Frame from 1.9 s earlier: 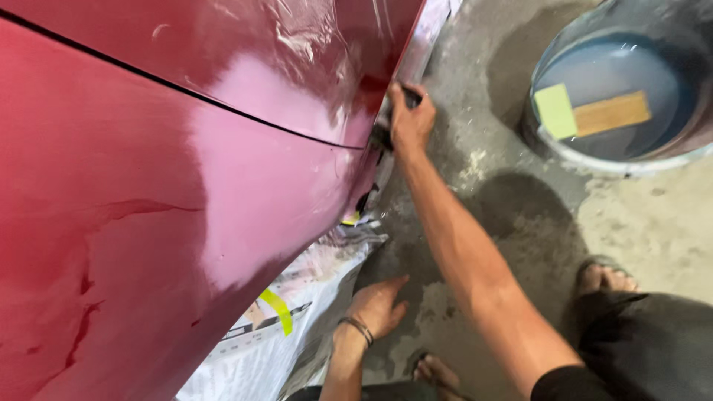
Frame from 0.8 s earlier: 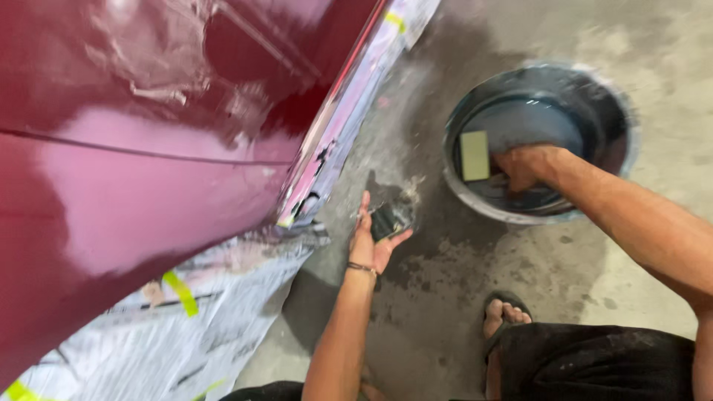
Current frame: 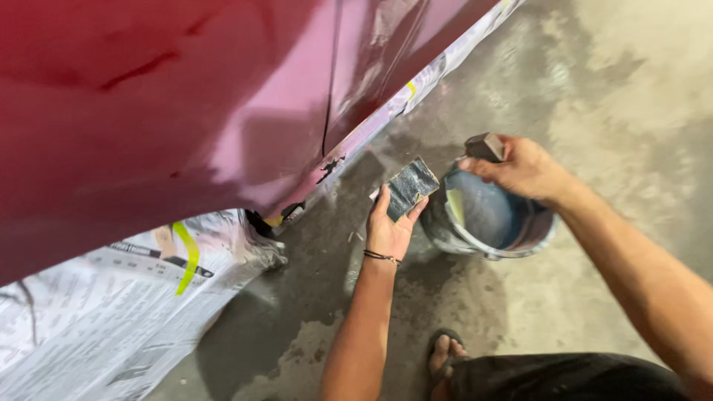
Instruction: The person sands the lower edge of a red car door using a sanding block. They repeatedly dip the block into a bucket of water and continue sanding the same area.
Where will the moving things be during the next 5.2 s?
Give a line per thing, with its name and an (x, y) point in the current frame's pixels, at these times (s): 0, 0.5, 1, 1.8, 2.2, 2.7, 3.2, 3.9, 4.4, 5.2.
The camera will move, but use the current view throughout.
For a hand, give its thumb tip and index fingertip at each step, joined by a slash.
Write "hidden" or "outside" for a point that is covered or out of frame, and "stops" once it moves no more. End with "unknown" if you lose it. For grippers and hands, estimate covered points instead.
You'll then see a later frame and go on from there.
wooden sanding block: (483, 147) (438, 167) (441, 203) (427, 175) (426, 180) (415, 189) (369, 149) (341, 150) (358, 138) (375, 130)
dark sandpaper piece: (409, 187) (402, 186) (373, 171) (414, 173) (414, 184) (407, 188) (361, 143) (327, 150) (349, 139) (369, 131)
left hand: (379, 190)/(397, 184) (393, 193)/(387, 176) (343, 187)/(387, 177) (392, 184)/(417, 149) (397, 190)/(417, 162) (388, 194)/(399, 174) (352, 213)/(353, 202) (321, 338)/(324, 316) (299, 341)/(304, 320) (243, 384)/(255, 360)
right hand: (476, 170)/(481, 162) (420, 190)/(421, 180) (455, 169)/(411, 177) (422, 195)/(435, 160) (421, 198)/(428, 171) (409, 203)/(417, 179) (367, 154)/(376, 130) (338, 157)/(337, 148) (350, 156)/(346, 151) (361, 156)/(357, 142)

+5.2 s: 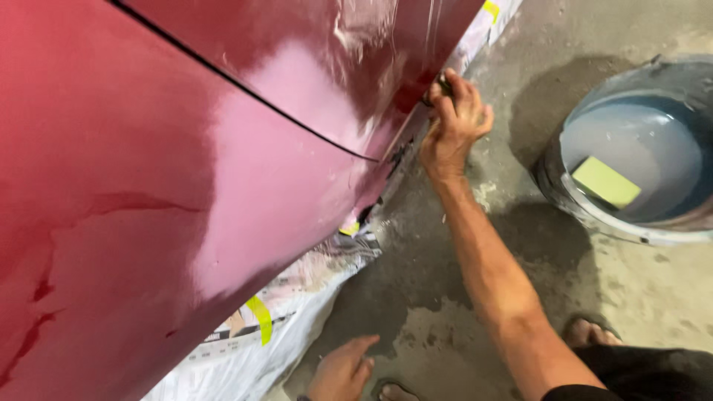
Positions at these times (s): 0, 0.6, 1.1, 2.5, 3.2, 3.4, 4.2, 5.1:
wooden sanding block: (441, 89) (440, 84) (408, 133) (397, 138) (374, 175) (415, 104) (402, 128) (388, 152)
dark sandpaper piece: (437, 88) (437, 81) (404, 130) (399, 135) (375, 173) (417, 104) (404, 126) (390, 150)
left hand: (367, 363)/(374, 339) (382, 338)/(387, 316) (373, 274)/(356, 235) (348, 244)/(342, 209) (352, 246)/(344, 216) (351, 243)/(343, 206) (351, 240)/(342, 203) (358, 247)/(344, 207)
right hand: (433, 124)/(425, 108) (429, 114)/(424, 103) (408, 147)/(406, 127) (391, 135)/(402, 126) (372, 160)/(386, 152) (391, 123)/(403, 121) (387, 136)/(398, 132) (381, 142)/(395, 134)

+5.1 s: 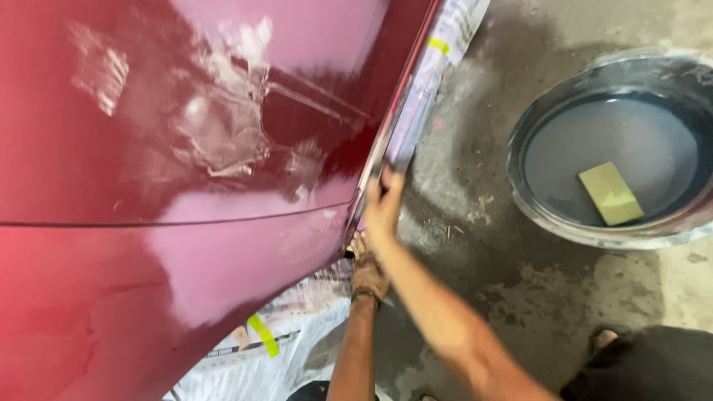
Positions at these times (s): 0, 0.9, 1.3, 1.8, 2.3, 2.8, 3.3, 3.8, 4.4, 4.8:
wooden sanding block: (380, 184) (360, 228) (362, 221) (395, 142) (401, 128) (394, 143) (380, 180) (383, 166) (394, 147) (405, 119)
dark sandpaper piece: (381, 182) (362, 227) (364, 220) (396, 140) (403, 128) (395, 140) (381, 177) (385, 165) (396, 146) (407, 118)
right hand: (371, 177)/(385, 166) (355, 218)/(369, 208) (356, 214)/(366, 209) (378, 154)/(391, 148) (388, 143)/(399, 137) (383, 148)/(395, 140) (373, 170)/(385, 160) (381, 155)/(395, 145) (379, 156)/(392, 150) (389, 137)/(401, 130)

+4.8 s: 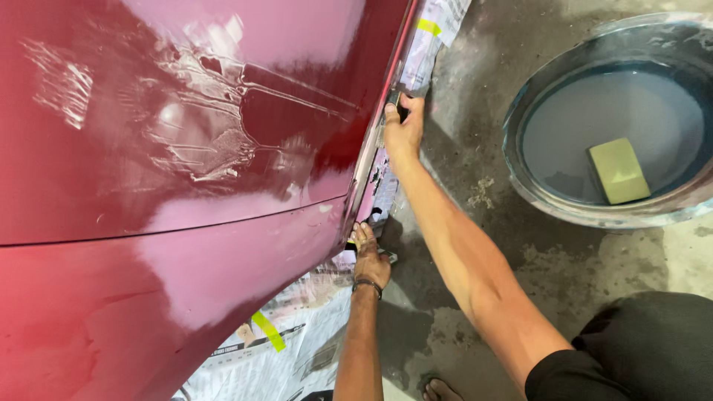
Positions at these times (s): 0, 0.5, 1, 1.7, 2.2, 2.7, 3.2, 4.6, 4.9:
wooden sanding block: (398, 106) (394, 120) (380, 153) (391, 122) (397, 107) (394, 117) (385, 158) (374, 179) (366, 207)
dark sandpaper piece: (400, 105) (396, 119) (381, 151) (392, 120) (399, 106) (396, 116) (386, 155) (375, 176) (367, 205)
right hand: (382, 125)/(394, 117) (379, 135)/(391, 128) (372, 154)/(386, 140) (380, 129)/(393, 119) (384, 115)/(395, 106) (383, 127)/(393, 121) (374, 152)/(383, 142) (367, 172)/(377, 165) (362, 183)/(367, 181)

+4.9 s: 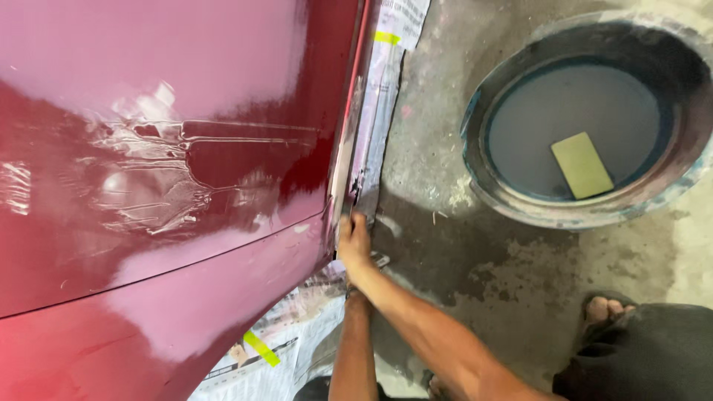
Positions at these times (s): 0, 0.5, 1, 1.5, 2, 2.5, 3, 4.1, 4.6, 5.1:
wooden sanding block: (349, 217) (350, 215) (353, 195) (360, 174) (361, 139) (356, 199) (347, 201) (370, 88) (364, 116) (355, 187)
dark sandpaper piece: (350, 215) (351, 213) (353, 191) (360, 171) (363, 137) (357, 198) (349, 200) (372, 86) (365, 114) (356, 185)
left hand: (368, 257)/(349, 226) (374, 252)/(357, 229) (369, 259)/(360, 233) (370, 259)/(356, 233) (377, 255)/(352, 227) (383, 253)/(357, 228) (382, 253)/(353, 231) stops
right hand: (342, 194)/(348, 191) (346, 185)/(348, 193) (347, 179)/(346, 187) (351, 165)/(349, 172) (349, 151)/(362, 141) (347, 198)/(357, 189) (346, 184)/(355, 171) (356, 113)/(367, 103) (353, 124)/(365, 109) (345, 175)/(355, 163)

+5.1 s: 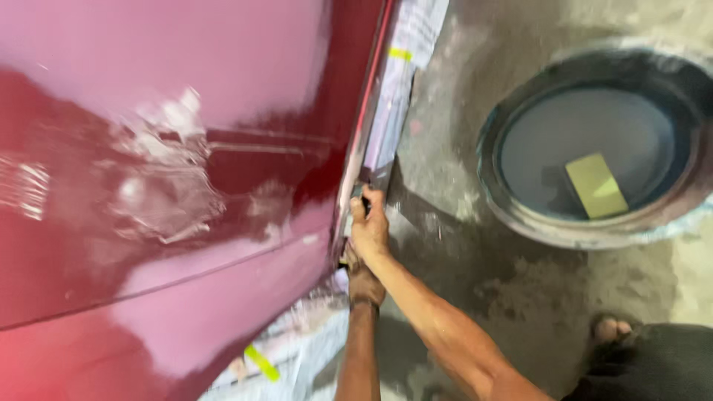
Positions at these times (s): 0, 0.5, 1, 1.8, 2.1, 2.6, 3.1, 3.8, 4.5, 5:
wooden sanding block: (362, 199) (441, 143) (550, 132) (468, 146) (388, 222) (397, 229) (398, 216) (415, 210) (404, 215) (395, 224)
dark sandpaper piece: (363, 197) (445, 115) (562, 105) (473, 122) (387, 202) (395, 221) (395, 206) (413, 200) (403, 202) (394, 219)
left hand: (380, 266)/(364, 241) (366, 278)/(364, 244) (353, 170)/(364, 135) (342, 257)/(345, 223) (406, 197)/(415, 196) (589, 132)/(581, 150) (323, 221)/(329, 183) (353, 183)/(363, 153) (331, 272)/(341, 237) (396, 251)/(358, 228)
right hand: (353, 187)/(363, 174) (459, 132)/(459, 132) (603, 100)/(597, 117) (491, 129)/(491, 124) (406, 195)/(398, 187) (395, 217)/(388, 211) (409, 200)/(403, 195) (427, 195)/(419, 190) (416, 202)/(408, 196) (409, 212)/(402, 205)

